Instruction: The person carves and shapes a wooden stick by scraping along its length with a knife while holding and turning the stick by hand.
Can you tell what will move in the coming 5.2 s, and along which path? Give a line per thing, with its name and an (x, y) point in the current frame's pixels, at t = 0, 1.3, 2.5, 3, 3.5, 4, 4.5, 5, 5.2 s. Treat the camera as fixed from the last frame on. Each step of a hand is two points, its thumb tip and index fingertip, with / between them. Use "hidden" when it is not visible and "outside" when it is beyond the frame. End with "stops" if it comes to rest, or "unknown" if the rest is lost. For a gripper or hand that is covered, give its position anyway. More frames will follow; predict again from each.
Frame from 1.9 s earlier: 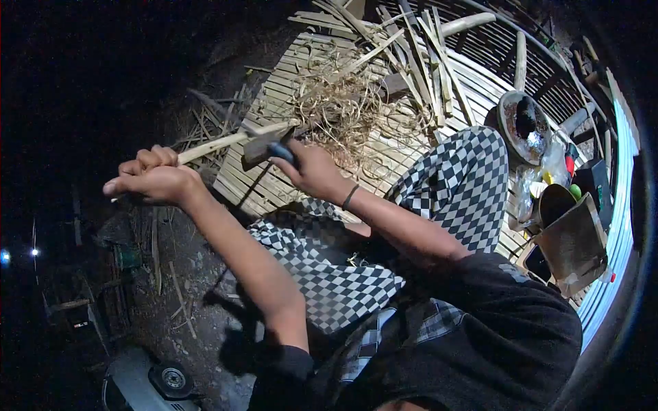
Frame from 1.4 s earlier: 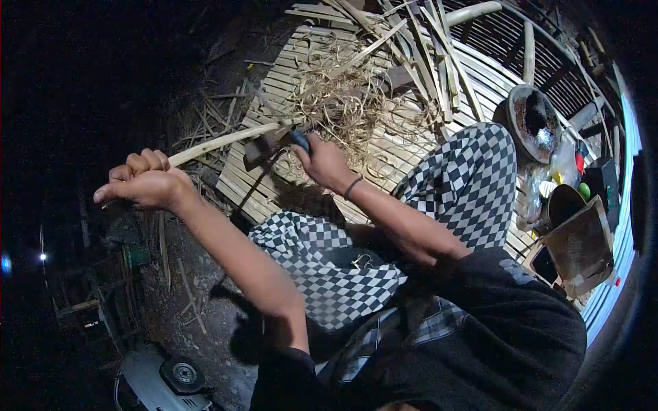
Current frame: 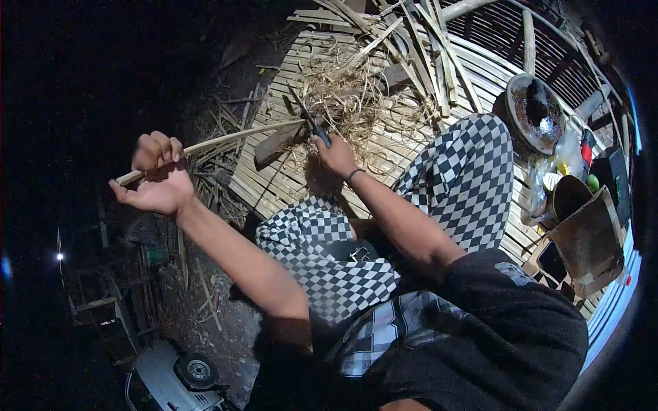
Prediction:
pale bamboo stick: (208, 144) (208, 123) (204, 147) (203, 152) (202, 156) (204, 151) (203, 143) stops
long knife with dark blue handle: (311, 119) (260, 123) (284, 127) (291, 126) (302, 125) (260, 131) (276, 129) (281, 130) (302, 125)
left hand: (104, 185)/(147, 167) (101, 150)/(143, 134) (105, 190)/(144, 169) (106, 196)/(143, 174) (106, 201)/(143, 178) (110, 195)/(145, 176) (107, 181)/(142, 166) (106, 178)/(142, 161) (106, 184)/(142, 165)
right hand: (314, 134)/(324, 140) (283, 149)/(295, 144) (294, 147)/(307, 144) (300, 142)/(314, 139) (312, 139)/(324, 137) (282, 155)/(294, 149) (293, 148)/(304, 143) (293, 146)/(306, 140) (310, 140)/(323, 137)

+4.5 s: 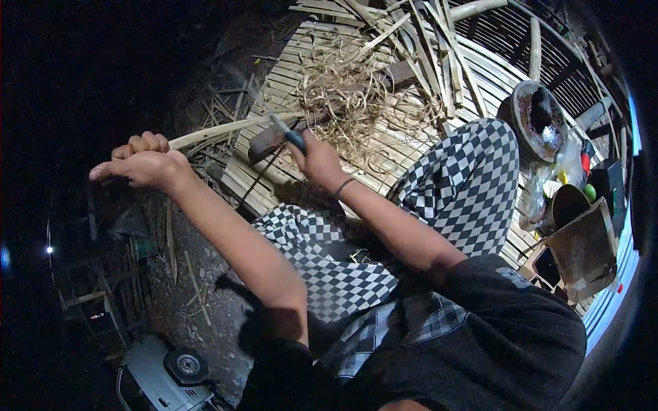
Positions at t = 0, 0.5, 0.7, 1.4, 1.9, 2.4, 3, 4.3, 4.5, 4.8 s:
pale bamboo stick: (199, 136) (200, 134) (198, 140) (200, 132) (200, 131) (199, 127) (202, 123) (208, 123) (203, 135) (205, 129)
long knife with dark blue handle: (277, 121) (282, 122) (303, 119) (252, 118) (274, 120) (281, 116) (261, 113) (223, 118) (266, 115) (229, 121)
left hand: (91, 180)/(130, 161) (90, 176)/(130, 156) (90, 183)/(130, 160) (92, 174)/(134, 153) (92, 175)/(132, 154) (89, 167)/(130, 144) (93, 159)/(133, 142) (99, 151)/(144, 137) (97, 169)/(138, 153) (96, 162)/(137, 146)
right hand: (294, 143)/(306, 138) (294, 140)/(307, 134) (311, 134)/(324, 132) (275, 151)/(287, 142) (289, 143)/(300, 139) (293, 140)/(306, 137) (280, 147)/(294, 142) (260, 156)/(274, 145) (279, 147)/(292, 142) (266, 157)/(279, 149)

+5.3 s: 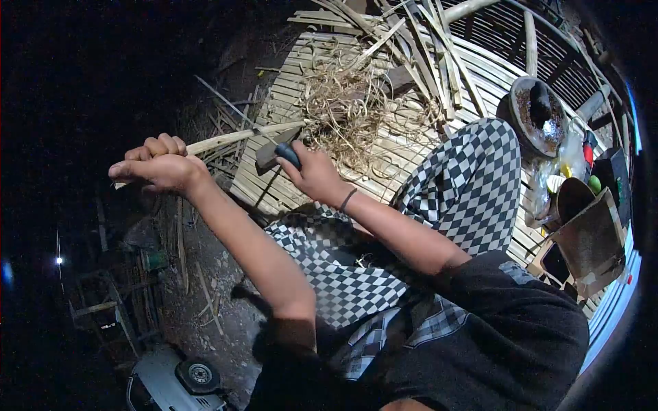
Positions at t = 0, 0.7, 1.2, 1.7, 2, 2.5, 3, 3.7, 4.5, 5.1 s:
pale bamboo stick: (209, 144) (207, 160) (208, 163) (208, 159) (208, 154) (204, 140) (210, 128) (205, 142) (206, 139) (200, 139)
long knife with dark blue handle: (257, 127) (234, 143) (269, 138) (268, 136) (291, 126) (302, 125) (223, 133) (281, 130) (277, 132) (301, 131)
left hand: (108, 171)/(146, 159) (115, 192)/(150, 178) (114, 199)/(146, 187) (113, 197)/(148, 181) (111, 214)/(145, 175) (100, 185)/(145, 157) (102, 151)/(145, 139) (101, 174)/(138, 158) stops
right hand: (284, 158)/(296, 152) (271, 175)/(281, 164) (288, 157)/(299, 150) (290, 159)/(303, 156) (304, 149)/(317, 145) (311, 144)/(323, 144) (262, 167)/(273, 154) (294, 149)/(305, 144) (299, 152)/(311, 147) (311, 150)/(325, 144)

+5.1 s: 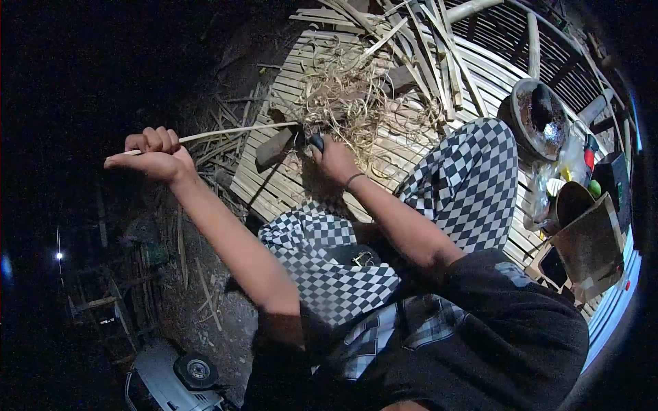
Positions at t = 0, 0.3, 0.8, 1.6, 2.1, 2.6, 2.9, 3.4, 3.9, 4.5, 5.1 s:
pale bamboo stick: (200, 135) (207, 126) (208, 131) (206, 127) (211, 127) (205, 134) (201, 146) (202, 148) (202, 138) stops
long knife with dark blue handle: (301, 128) (273, 124) (283, 126) (263, 125) (228, 127) (235, 133) (285, 126) (253, 134) (278, 129) (263, 128) (263, 129)
left hand: (104, 166)/(145, 149) (108, 152)/(152, 137) (106, 169)/(149, 146) (107, 153)/(147, 136) (112, 150)/(151, 132) (112, 164)/(146, 144) (111, 179)/(143, 162) (113, 182)/(144, 161) (110, 169)/(142, 152) (110, 162)/(142, 148) (109, 155)/(142, 142)
right hand: (311, 147)/(325, 142) (294, 151)/(306, 144) (296, 149)/(308, 147) (283, 155)/(294, 150) (264, 161)/(277, 152) (268, 164)/(281, 154) (294, 145)/(307, 142) (273, 161)/(286, 156) (292, 149)/(305, 148) (285, 154)/(297, 146) (288, 156)/(301, 150)

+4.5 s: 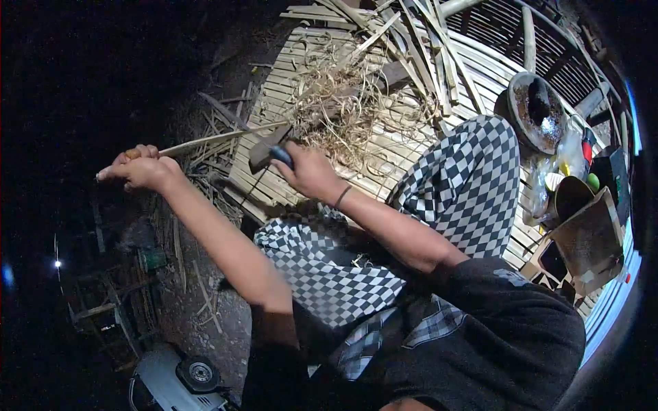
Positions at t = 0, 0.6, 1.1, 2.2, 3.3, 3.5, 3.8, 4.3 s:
pale bamboo stick: (192, 143) (188, 143) (185, 141) (187, 159) (189, 170) (190, 166) (190, 161) (190, 148)
long knife with dark blue handle: (254, 132) (254, 133) (283, 130) (287, 131) (280, 127) (282, 126) (291, 129) (302, 125)
left hand: (97, 181)/(128, 163) (95, 174)/(128, 156) (98, 165)/(128, 146) (99, 195)/(130, 173) (106, 212)/(132, 190) (107, 212)/(134, 186) (106, 208)/(132, 176) (102, 181)/(133, 160)
right hand: (278, 159)/(290, 149) (282, 160)/(294, 153) (296, 148)/(311, 147) (298, 148)/(311, 147) (295, 149)/(308, 144) (294, 147)/(309, 144) (301, 147)/(313, 143) (307, 139)/(320, 143)

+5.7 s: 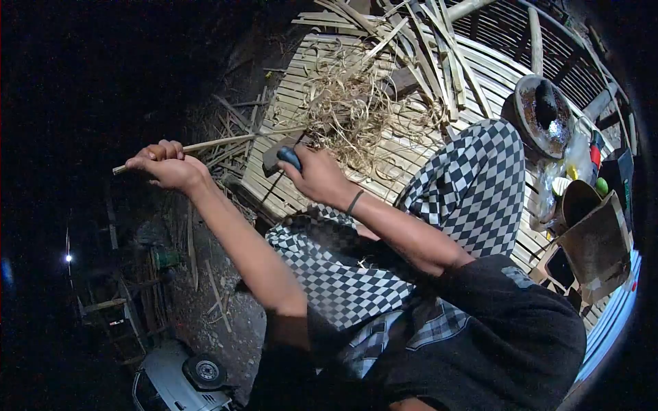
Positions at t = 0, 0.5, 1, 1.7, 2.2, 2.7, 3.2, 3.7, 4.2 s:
pale bamboo stick: (208, 144) (204, 146) (203, 152) (203, 143) (201, 159) (202, 160) (204, 162) (203, 158) (197, 208)
long knife with dark blue handle: (261, 137) (300, 131) (295, 130) (273, 139) (294, 137) (304, 132) (298, 134) (309, 131) (312, 132)
left hand: (123, 165)/(155, 154) (122, 168)/(152, 155) (120, 175)/(148, 165) (122, 162)/(149, 155) (126, 183)/(150, 171) (126, 184)/(146, 173) (142, 172)/(148, 172) (133, 193)/(152, 169) (166, 237)/(186, 219)
right hand: (283, 162)/(292, 153) (309, 150)/(322, 147) (305, 152)/(316, 148) (291, 161)/(301, 153) (301, 154)/(313, 146) (315, 146)/(326, 144) (306, 153)/(317, 149) (316, 149)/(327, 150) (322, 147)/(336, 141)

